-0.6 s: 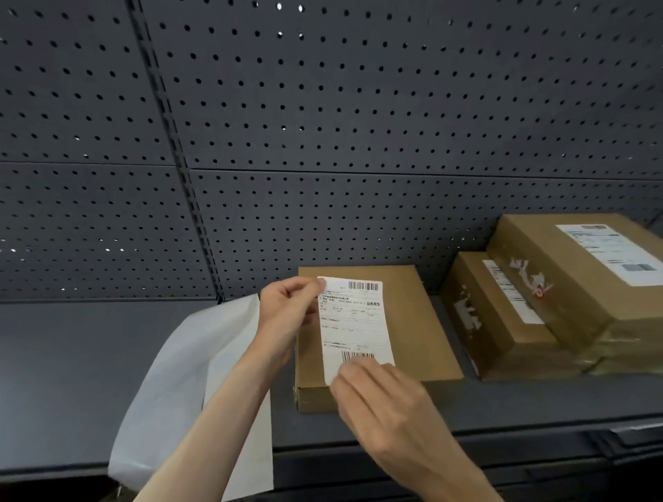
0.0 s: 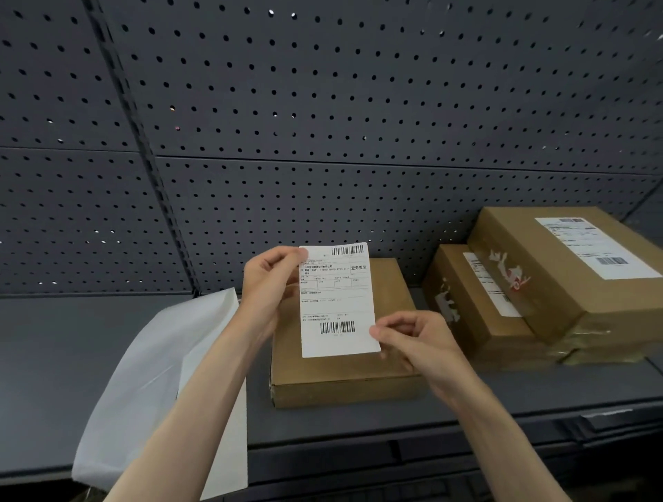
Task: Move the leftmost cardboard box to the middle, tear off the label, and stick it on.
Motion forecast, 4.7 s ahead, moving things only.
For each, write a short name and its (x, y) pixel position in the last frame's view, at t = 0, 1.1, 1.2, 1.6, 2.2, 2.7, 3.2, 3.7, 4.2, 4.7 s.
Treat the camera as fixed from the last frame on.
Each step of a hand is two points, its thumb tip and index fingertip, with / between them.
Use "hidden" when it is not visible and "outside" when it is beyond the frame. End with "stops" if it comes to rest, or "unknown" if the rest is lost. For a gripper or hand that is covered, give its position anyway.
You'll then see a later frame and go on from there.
white shipping label: (338, 299) (352, 302) (351, 301) (352, 303) stops
left hand: (306, 254)/(312, 259) (324, 265)/(327, 268) (324, 265)/(327, 269) (325, 268)/(327, 274) (324, 270)/(322, 275) (329, 273)/(325, 281) (335, 284)/(336, 265) (330, 300)/(327, 272) (346, 321)/(340, 286) (345, 336)/(342, 298)
right hand: (373, 332)/(370, 333) (370, 336)/(382, 330) (371, 336)/(383, 330) (369, 336)/(383, 327) (369, 334)/(391, 321) (370, 334)/(391, 321) (366, 298)/(368, 279) (363, 297)/(362, 270) (349, 321)/(343, 290) (356, 337)/(347, 302)

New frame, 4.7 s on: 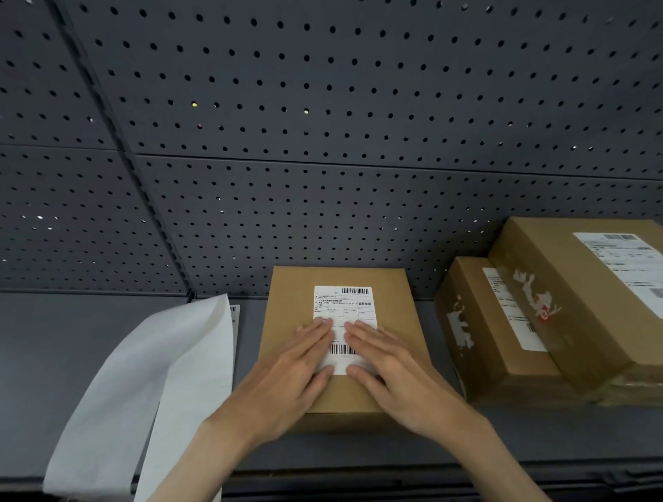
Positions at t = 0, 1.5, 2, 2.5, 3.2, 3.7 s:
white shipping label: (346, 327) (346, 327) (348, 330) (351, 275) outside outside
square brown cardboard box: (343, 345) (343, 345) (346, 349) (344, 304) outside outside
left hand: (335, 362)/(336, 317) (296, 426)/(299, 388) (297, 399)/(270, 347) (286, 351)/(238, 291) outside/(597, 225) outside/(662, 237)
right hand: (348, 363)/(342, 321) (398, 421)/(391, 382) (399, 401)/(423, 347) (417, 360)/(460, 300) outside outside

